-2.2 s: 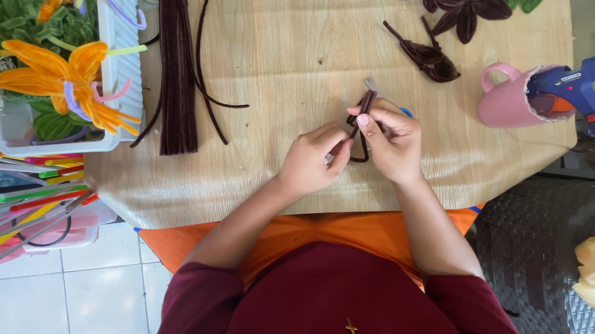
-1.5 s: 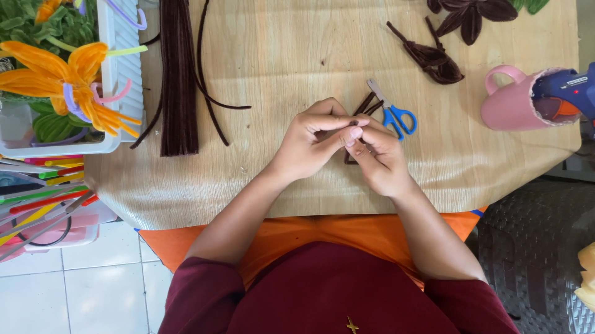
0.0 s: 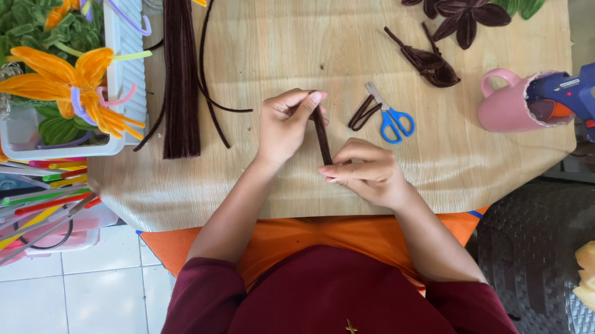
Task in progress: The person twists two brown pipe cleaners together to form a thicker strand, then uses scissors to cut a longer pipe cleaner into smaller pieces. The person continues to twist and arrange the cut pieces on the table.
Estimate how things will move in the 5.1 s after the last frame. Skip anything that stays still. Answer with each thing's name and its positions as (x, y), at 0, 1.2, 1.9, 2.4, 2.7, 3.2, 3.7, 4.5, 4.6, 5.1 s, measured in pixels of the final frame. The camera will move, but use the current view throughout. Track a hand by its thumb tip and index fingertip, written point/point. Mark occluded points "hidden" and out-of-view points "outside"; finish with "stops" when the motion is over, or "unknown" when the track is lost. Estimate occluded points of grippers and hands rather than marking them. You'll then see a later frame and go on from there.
brown pipe cleaner: (323, 137) (344, 152) (346, 147) (346, 148) (348, 146) (349, 144) (354, 136) (348, 141) stops
brown pipe cleaner: (202, 67) (202, 67) (202, 67) (202, 67) (202, 67) (202, 67) (202, 67) (200, 67) (201, 61) (260, 68)
left hand: (321, 94)/(327, 94) (350, 136)/(353, 137) (345, 129)/(360, 135) (343, 130)/(354, 137) (342, 130)/(350, 139) (357, 128)/(366, 143) (350, 135)/(357, 148) (229, 104)/(232, 115) (226, 106)/(234, 107) (294, 109)/(296, 105)
right hand: (329, 177)/(322, 172) (345, 144)/(354, 138) (351, 133)/(359, 126) (353, 128)/(358, 127) (354, 126)/(358, 125) (362, 120)/(361, 126) (359, 128)/(363, 133) (388, 108)/(383, 107) (384, 109)/(377, 110) (354, 142)/(376, 101)

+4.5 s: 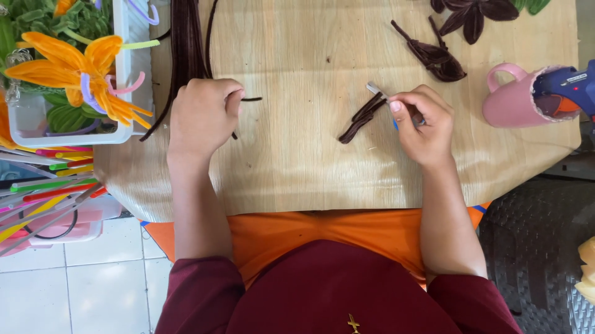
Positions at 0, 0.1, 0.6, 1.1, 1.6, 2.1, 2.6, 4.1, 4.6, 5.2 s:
brown pipe cleaner: (207, 56) (208, 50) (268, 56) (326, 111) (309, 132) (352, 150) (355, 150) (415, 114) (336, 112) (329, 108)
left hand: (235, 94)/(239, 105) (232, 96)/(240, 97) (301, 99)/(303, 95) (343, 105)/(349, 92) (276, 65)/(300, 75) (350, 106)/(351, 131) (352, 110)/(352, 133) (357, 121)/(363, 136) (337, 93)/(343, 102) (331, 85)/(337, 90)
right hand: (395, 99)/(390, 98) (392, 100)/(384, 101) (361, 133)/(384, 92) (363, 149)/(358, 159) (365, 129)/(360, 138) (360, 93)/(353, 91) (358, 91)/(353, 83) (458, 76)/(451, 83) (350, 134)/(353, 116) (338, 153)/(333, 151)

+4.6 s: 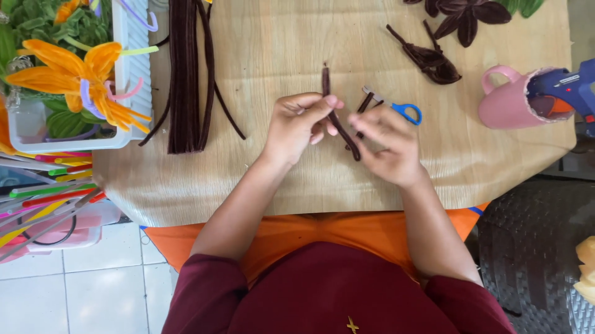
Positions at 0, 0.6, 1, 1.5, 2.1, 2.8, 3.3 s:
brown pipe cleaner: (333, 115) (326, 112) (320, 118) (347, 132) (347, 135) (350, 123) (358, 123)
left hand: (334, 97)/(339, 106) (328, 89)/(334, 94) (316, 80)/(322, 87) (360, 120)/(364, 128) (350, 129)/(355, 138) (340, 125)/(353, 132) (220, 100)/(207, 95)
right hand: (347, 137)/(350, 119) (335, 155)/(330, 154) (335, 165)/(327, 165) (356, 128)/(356, 127) (358, 127)/(356, 126) (359, 117)/(359, 120) (392, 103)/(391, 107)

